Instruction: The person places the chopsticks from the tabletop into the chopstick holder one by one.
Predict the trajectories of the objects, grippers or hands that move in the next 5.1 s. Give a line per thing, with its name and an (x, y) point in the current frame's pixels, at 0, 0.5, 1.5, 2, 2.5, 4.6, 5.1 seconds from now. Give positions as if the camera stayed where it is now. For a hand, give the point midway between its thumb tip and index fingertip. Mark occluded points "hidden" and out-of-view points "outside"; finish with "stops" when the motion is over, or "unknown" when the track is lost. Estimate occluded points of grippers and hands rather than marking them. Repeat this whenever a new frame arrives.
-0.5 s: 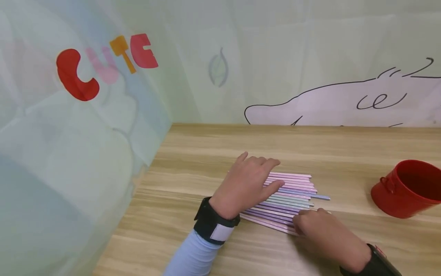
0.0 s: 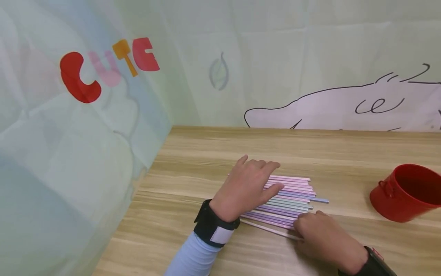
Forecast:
pale pink chopstick: (269, 229) (280, 224) (324, 196) (332, 194) (382, 187) hidden outside
right hand: (288, 238) (291, 224) (333, 180) (335, 183) (387, 166) unknown

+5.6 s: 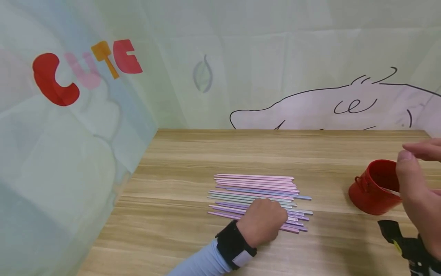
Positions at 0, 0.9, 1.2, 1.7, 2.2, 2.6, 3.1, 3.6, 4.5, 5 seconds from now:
lilac pink chopstick: (253, 222) (260, 222) (265, 221) (274, 221) (289, 222) (293, 223) (308, 214) (318, 213) (341, 195) (359, 181)
left hand: (263, 219) (270, 216) (274, 212) (280, 212) (291, 210) (292, 206) (294, 200) (297, 200) (296, 208) (292, 212)
right hand: (393, 146) (355, 162) (343, 169) (328, 182) (314, 190) (311, 190) (307, 193) (306, 196) (342, 172) (366, 160)

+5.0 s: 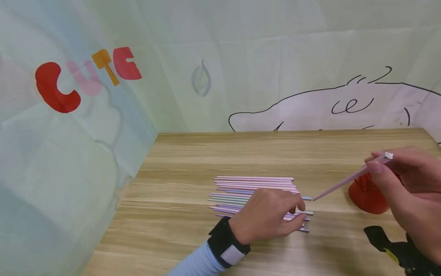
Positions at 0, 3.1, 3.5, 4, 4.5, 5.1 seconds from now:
purple chopstick: (262, 223) (271, 224) (282, 220) (292, 217) (298, 210) (308, 197)
left hand: (292, 212) (270, 222) (280, 219) (287, 215) (290, 210) (290, 202)
right hand: (363, 158) (390, 148) (374, 151) (359, 154) (345, 159) (322, 175)

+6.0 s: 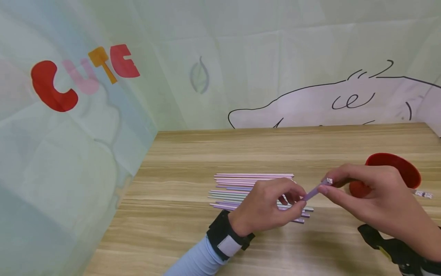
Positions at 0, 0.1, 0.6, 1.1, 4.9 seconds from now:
purple chopstick: (309, 197) (309, 197) (325, 191) (343, 183) hidden
purple chopstick: (259, 213) (259, 213) (259, 213) (259, 213) (286, 209)
left hand: (294, 200) (295, 201) (294, 202) (288, 208) (281, 206)
right hand: (312, 192) (313, 191) (330, 176) (350, 159) unknown

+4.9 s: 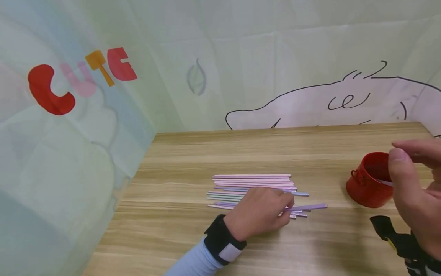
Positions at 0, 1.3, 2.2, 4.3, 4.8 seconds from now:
purple chopstick: (284, 209) (295, 199) (305, 196) (394, 165) (396, 162)
left hand: (279, 207) (285, 197) (290, 197) (258, 205) (256, 209)

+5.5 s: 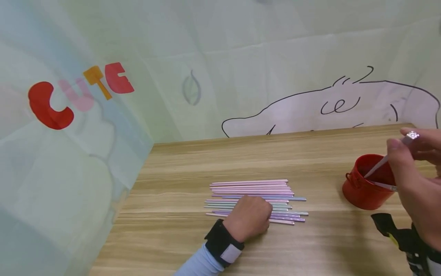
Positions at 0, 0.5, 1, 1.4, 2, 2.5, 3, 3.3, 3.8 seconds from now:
purple chopstick: (386, 159) (385, 172) hidden hidden hidden hidden hidden hidden hidden
pale pink chopstick: (250, 219) (250, 219) (251, 221) (256, 220) (265, 219) (273, 217) (282, 216) (283, 212) (287, 207)
left hand: (253, 215) (252, 215) (253, 218) (260, 217) (272, 215) (277, 214) (281, 211) (283, 208) (282, 204)
right hand: (383, 135) (385, 132) (381, 142) (353, 156) (341, 161) (335, 163) (325, 168) (318, 171) (302, 178)

